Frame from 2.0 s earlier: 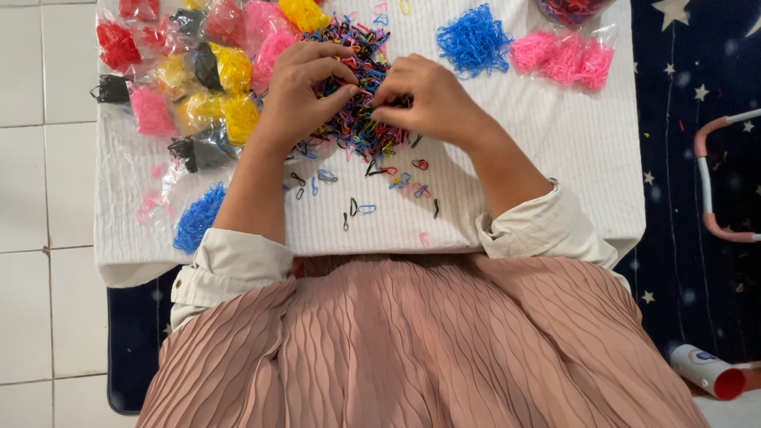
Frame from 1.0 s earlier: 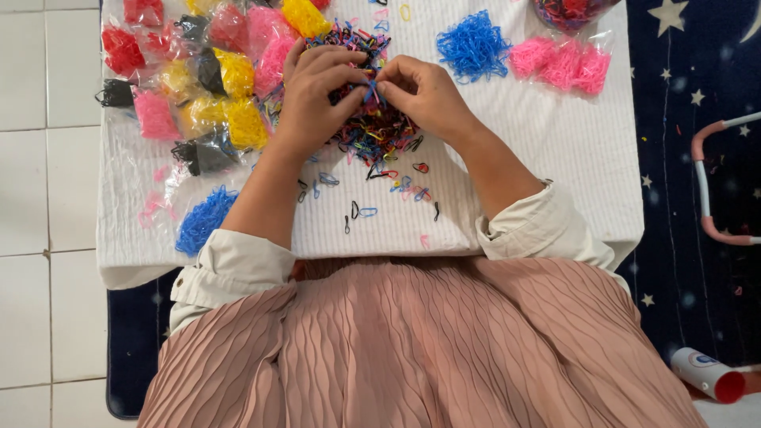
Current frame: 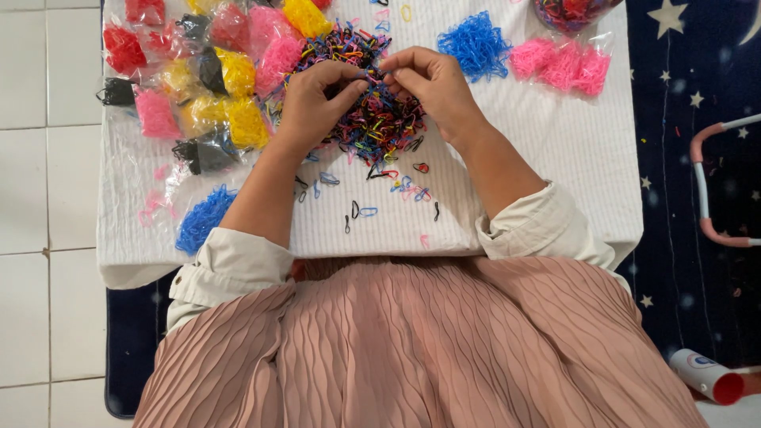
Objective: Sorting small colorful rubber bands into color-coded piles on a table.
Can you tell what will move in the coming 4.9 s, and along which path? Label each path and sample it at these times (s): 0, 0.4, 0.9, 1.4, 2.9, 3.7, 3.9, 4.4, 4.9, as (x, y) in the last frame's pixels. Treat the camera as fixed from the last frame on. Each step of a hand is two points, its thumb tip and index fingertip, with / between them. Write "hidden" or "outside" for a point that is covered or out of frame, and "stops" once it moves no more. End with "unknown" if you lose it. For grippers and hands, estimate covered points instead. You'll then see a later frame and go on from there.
small bunch of blue rubber bands: (373, 78) (368, 78) (374, 69) (366, 81) (370, 86) (465, 38) hidden hidden hidden
left hand: (364, 83)/(363, 76) (363, 84)/(362, 76) (360, 81)/(363, 73) (361, 86)/(367, 58) (370, 86)/(367, 85) (347, 67)/(351, 66) (350, 68)/(351, 68) (355, 74)/(359, 70) (373, 88)/(364, 82)
right hand: (397, 73)/(382, 69) (374, 88)/(372, 77) (383, 72)/(376, 62) (373, 86)/(369, 76) (365, 92)/(365, 87) (466, 36)/(465, 38) (406, 68)/(412, 63) (379, 85)/(379, 79) (377, 86)/(374, 87)

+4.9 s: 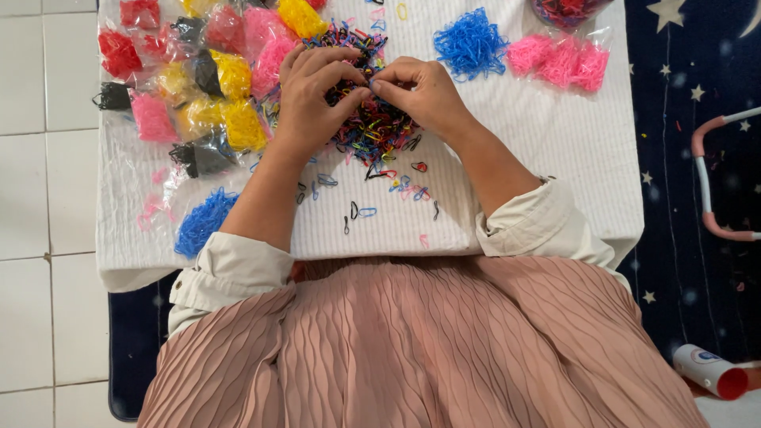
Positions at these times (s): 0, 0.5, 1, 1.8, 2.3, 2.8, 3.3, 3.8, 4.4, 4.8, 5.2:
pile of mixed-color rubber bands: (365, 107) (365, 107) (365, 107) (365, 107) (365, 107) (365, 107) (365, 107) (365, 107) (345, 95) (354, 88) (360, 104)
small bunch of blue rubber bands: (369, 83) (385, 72) (372, 86) (370, 74) (370, 77) (367, 80) (439, 39) (461, 35) hidden hidden hidden
left hand: (369, 88)/(360, 83) (374, 101)/(381, 82) (369, 91)/(367, 89) (365, 87)/(360, 84) (359, 82)/(358, 81) (363, 85)/(359, 81) (358, 87)/(356, 86) (354, 81)/(354, 80) (325, 56)/(328, 53) stops
right hand: (373, 87)/(370, 88) (392, 77)/(379, 66) (381, 88)/(372, 75) (375, 80)/(375, 74) (377, 85)/(374, 78) (370, 86)/(368, 84) (442, 41)/(439, 35) (465, 31)/(459, 28) (333, 147)/(326, 81) (366, 96)/(364, 68) (376, 79)/(369, 62)

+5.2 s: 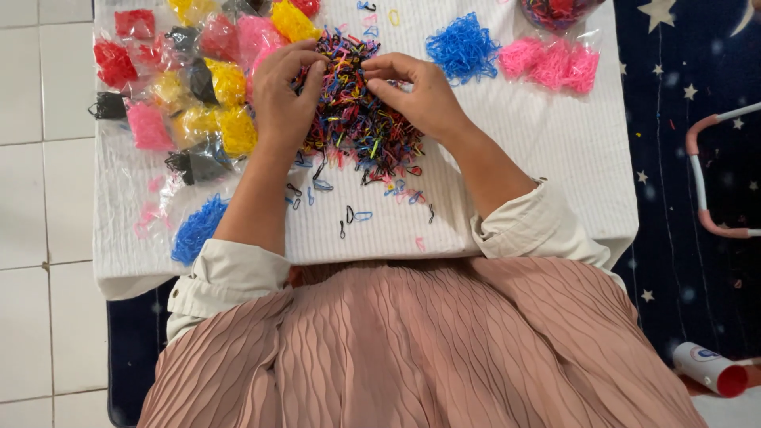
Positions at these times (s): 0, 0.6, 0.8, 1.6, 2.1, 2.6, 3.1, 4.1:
left hand: (320, 62)/(324, 60) (329, 67)/(333, 63) (329, 68)/(334, 64) (342, 84)/(336, 83) (351, 88)/(344, 80) (350, 88)/(350, 85) (354, 94)/(353, 89) (358, 90)/(357, 84)
right hand: (369, 85)/(362, 68) (341, 135)/(332, 105) (350, 105)/(352, 98) (366, 87)/(366, 87) (360, 88)/(356, 84) (358, 91)/(349, 68) (360, 88)/(360, 84) (366, 91)/(368, 87)

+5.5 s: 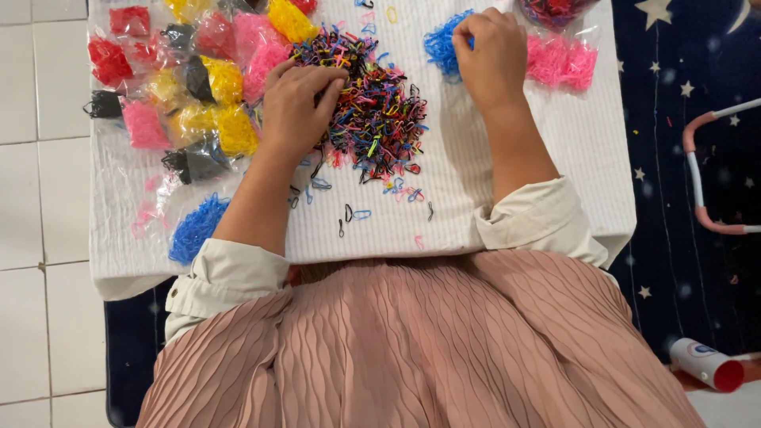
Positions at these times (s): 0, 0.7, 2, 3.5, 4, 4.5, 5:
blue rubber band: hidden hidden hidden hidden (368, 108) (364, 82) (362, 82)
left hand: (341, 81)/(345, 77) (355, 123)/(346, 110) (350, 88)/(352, 83) (335, 71)/(336, 66) (332, 72)/(336, 69) (357, 98)/(358, 82) (353, 88)/(349, 86)
right hand: (460, 35)/(461, 40) (371, 98)/(374, 92) (401, 53)/(397, 48) (378, 82)/(369, 76) (370, 111)/(373, 108) (382, 85)/(366, 81) (381, 84)/(364, 83)

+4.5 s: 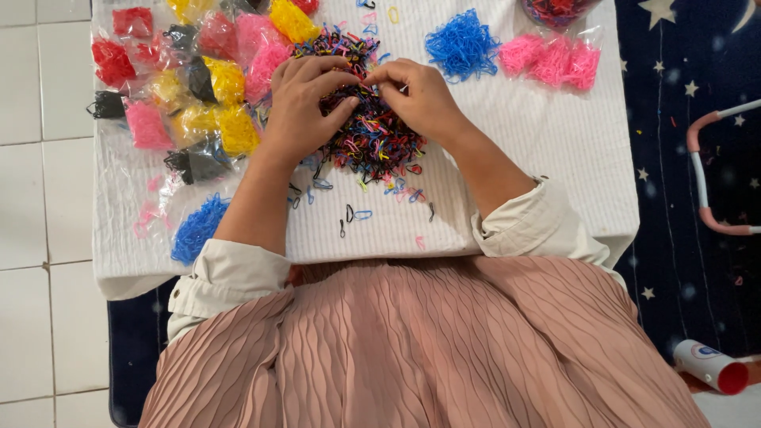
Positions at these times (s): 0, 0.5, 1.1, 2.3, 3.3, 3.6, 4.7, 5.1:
blue rubber band: (364, 82) (362, 82) (359, 90) (434, 43) hidden hidden hidden hidden
left hand: (357, 98)/(357, 82) (352, 88)/(349, 86) (361, 94)/(354, 83) (333, 77)/(338, 74) (334, 77)/(338, 75) (340, 81)/(344, 76) (354, 94)/(347, 93) (355, 96)/(349, 94)
right hand: (382, 84)/(366, 81) (380, 84)/(364, 83) (365, 88)/(360, 87) (436, 43)/(437, 47) (360, 122)/(362, 119) (369, 94)/(367, 90) (371, 89)/(361, 79) (357, 98)/(360, 93)

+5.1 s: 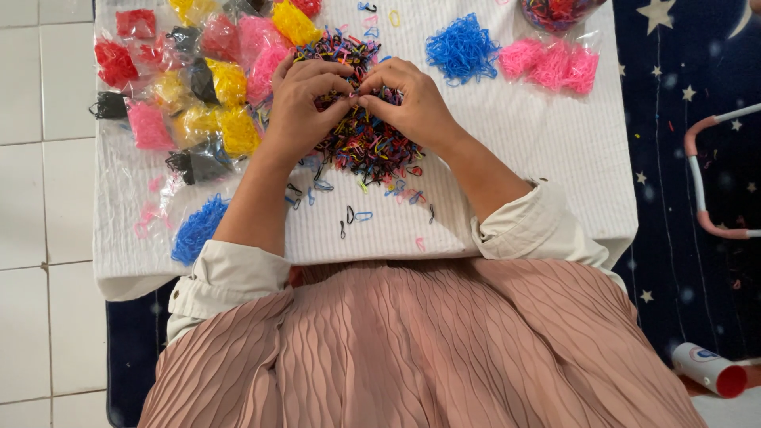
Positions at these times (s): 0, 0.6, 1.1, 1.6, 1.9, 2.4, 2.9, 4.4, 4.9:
left hand: (356, 98)/(350, 96) (363, 102)/(361, 100) (364, 113)/(365, 93) (371, 123)/(373, 107) (362, 101)/(358, 98) (355, 95)/(353, 94) (358, 99)/(354, 95) (362, 107)/(356, 94) (363, 102)/(353, 96)
right hand: (358, 100)/(362, 95) (368, 103)/(370, 99) (379, 77)/(380, 78) (379, 77)/(389, 83) (375, 79)/(390, 82) (366, 98)/(360, 81) (368, 94)/(363, 91) (368, 90)/(367, 84) (362, 96)/(362, 86)

